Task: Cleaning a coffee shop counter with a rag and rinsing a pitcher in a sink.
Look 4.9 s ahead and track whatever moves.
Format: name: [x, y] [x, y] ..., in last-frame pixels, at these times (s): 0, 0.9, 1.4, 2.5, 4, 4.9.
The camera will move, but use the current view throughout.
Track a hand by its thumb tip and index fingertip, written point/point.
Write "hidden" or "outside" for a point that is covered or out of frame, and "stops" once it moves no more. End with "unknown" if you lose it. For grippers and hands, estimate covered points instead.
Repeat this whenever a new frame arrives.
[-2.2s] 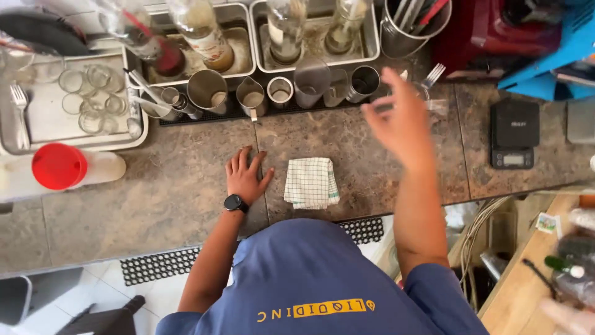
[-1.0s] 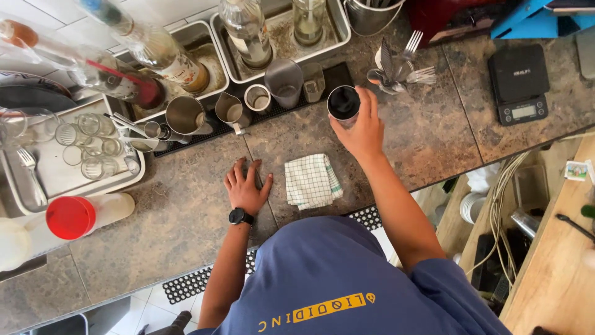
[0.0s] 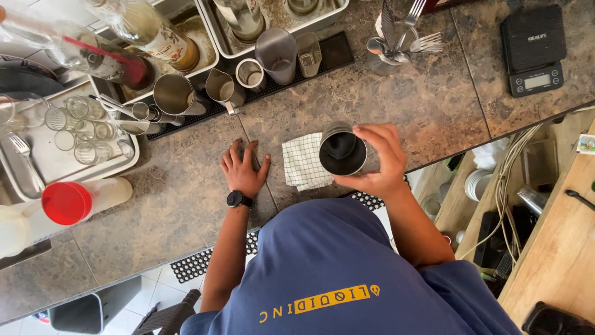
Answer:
steel cup with dark interior: [342, 152] [335, 151] [324, 153] [317, 151] [317, 159] [319, 167]
right hand: [326, 165]/[355, 128] [326, 163]/[346, 129] [315, 165]/[333, 132] [311, 164]/[326, 130] [313, 171]/[323, 138] [310, 180]/[329, 146]

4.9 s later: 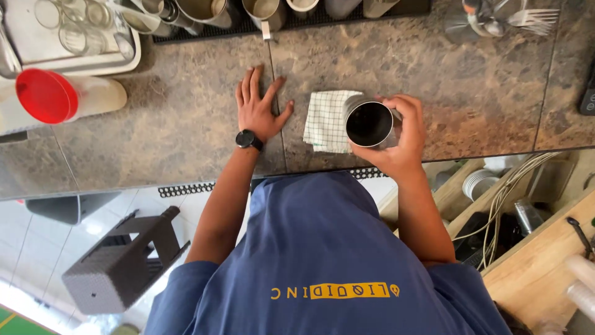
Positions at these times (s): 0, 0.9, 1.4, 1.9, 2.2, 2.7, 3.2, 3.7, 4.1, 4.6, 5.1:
steel cup with dark interior: [368, 122] [342, 159] [320, 154] [324, 140] [344, 135] [339, 139] [341, 140] [344, 139] [345, 140] [347, 141] [341, 140]
left hand: [293, 101]/[283, 78] [293, 106]/[282, 75] [293, 108]/[283, 80] [287, 106]/[278, 76] [283, 160]/[300, 144] [226, 240]/[281, 240] [275, 165]/[291, 156] [226, 214]/[264, 234] [232, 231]/[265, 244] [235, 219]/[245, 221] [271, 118]/[266, 119]
right hand: [345, 137]/[381, 103] [324, 170]/[360, 145] [299, 168]/[341, 139] [304, 154]/[346, 124] [318, 148]/[366, 123] [318, 150]/[365, 125] [321, 147]/[366, 128] [323, 148]/[369, 129] [322, 148]/[369, 129] [325, 149]/[371, 131] [320, 149]/[364, 128]

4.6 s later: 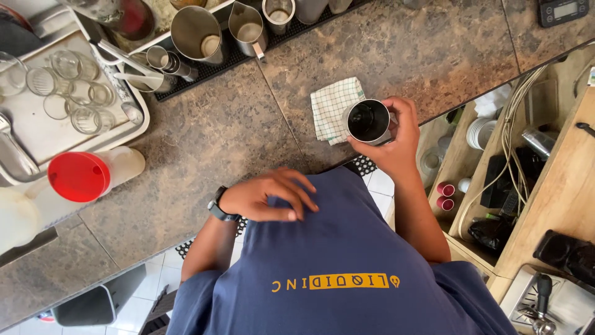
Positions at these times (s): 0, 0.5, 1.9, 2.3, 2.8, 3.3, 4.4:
steel cup with dark interior: [367, 121] [361, 122] [365, 120] [367, 120] [364, 115] [364, 113] outside
left hand: [298, 218]/[305, 220] [287, 130]/[283, 133] [333, 245]/[355, 243] [295, 220]/[309, 228] [328, 254]/[341, 242] [296, 122]/[296, 101] [301, 132]/[295, 104]
right hand: [349, 135]/[386, 104] [345, 137]/[378, 104] [350, 139]/[381, 102] [348, 140]/[384, 104] [341, 132]/[382, 100] [343, 132]/[381, 100] [364, 7]/outside

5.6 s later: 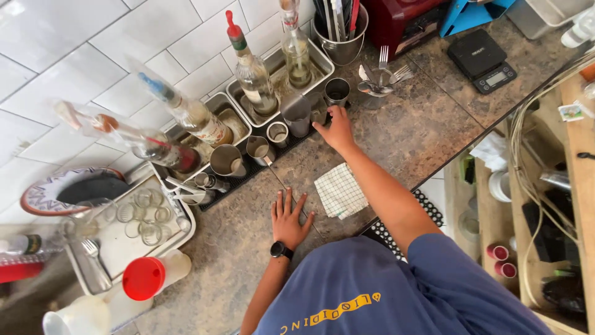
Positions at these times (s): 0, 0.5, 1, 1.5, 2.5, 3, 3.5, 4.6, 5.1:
white checkered rag: [341, 191] [341, 191] [352, 185] [404, 143] [411, 155] [399, 106] [446, 120] [420, 129] [420, 129]
black digital scale: [482, 61] [482, 61] [482, 61] [482, 61] [482, 61] [482, 61] [482, 61] [481, 60] [463, 63]
right hand: [315, 121]/[330, 108] [317, 125]/[330, 113] [320, 204]/[322, 180] [368, 134]/[382, 113] [395, 160]/[400, 137] [383, 119]/[390, 96] [424, 134]/[433, 112] [467, 89]/[515, 50] [457, 92]/[497, 52]

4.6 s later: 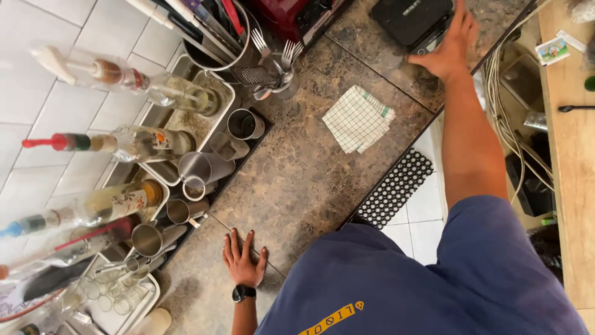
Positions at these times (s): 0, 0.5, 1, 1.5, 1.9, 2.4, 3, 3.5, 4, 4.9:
black digital scale: [416, 20] [389, 35] [389, 39] [389, 41] [385, 41] [392, 44] [390, 56] [389, 49] stops
right hand: [410, 58]/outside [394, 69]/[428, 12] [395, 75]/[422, 23] [390, 78]/[422, 27] [389, 78]/[420, 29] [394, 79]/[436, 29] [392, 88]/[432, 44] [392, 86]/[429, 46] [393, 84]/[429, 44] [338, 141]/[340, 113]

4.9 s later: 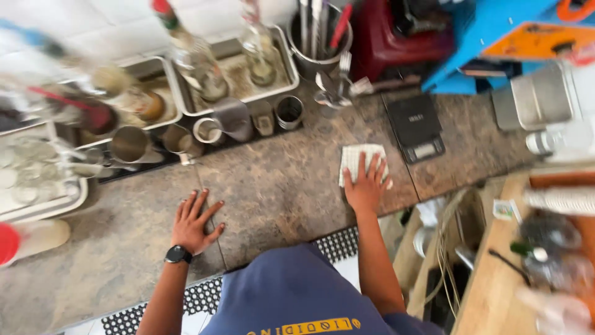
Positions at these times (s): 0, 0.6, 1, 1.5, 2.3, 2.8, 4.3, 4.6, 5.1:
white checkered rag: [363, 166] [374, 183] [328, 201] [306, 199] [365, 178] [356, 182] [366, 192] [273, 187] [364, 197]
left hand: [224, 225]/[223, 202] [225, 224]/[223, 200] [217, 223]/[210, 200] [198, 228]/[188, 208] [207, 213]/[191, 197] [205, 216]/[189, 199] [203, 215]/[187, 196] [200, 218]/[185, 198] [194, 221]/[179, 201]
right hand: [343, 174]/[360, 155] [346, 183]/[363, 163] [310, 214]/[311, 190] [281, 203]/[298, 181] [337, 177]/[358, 158] [341, 191]/[343, 168] [337, 194]/[354, 178] [258, 204]/[268, 178] [333, 195]/[356, 180]

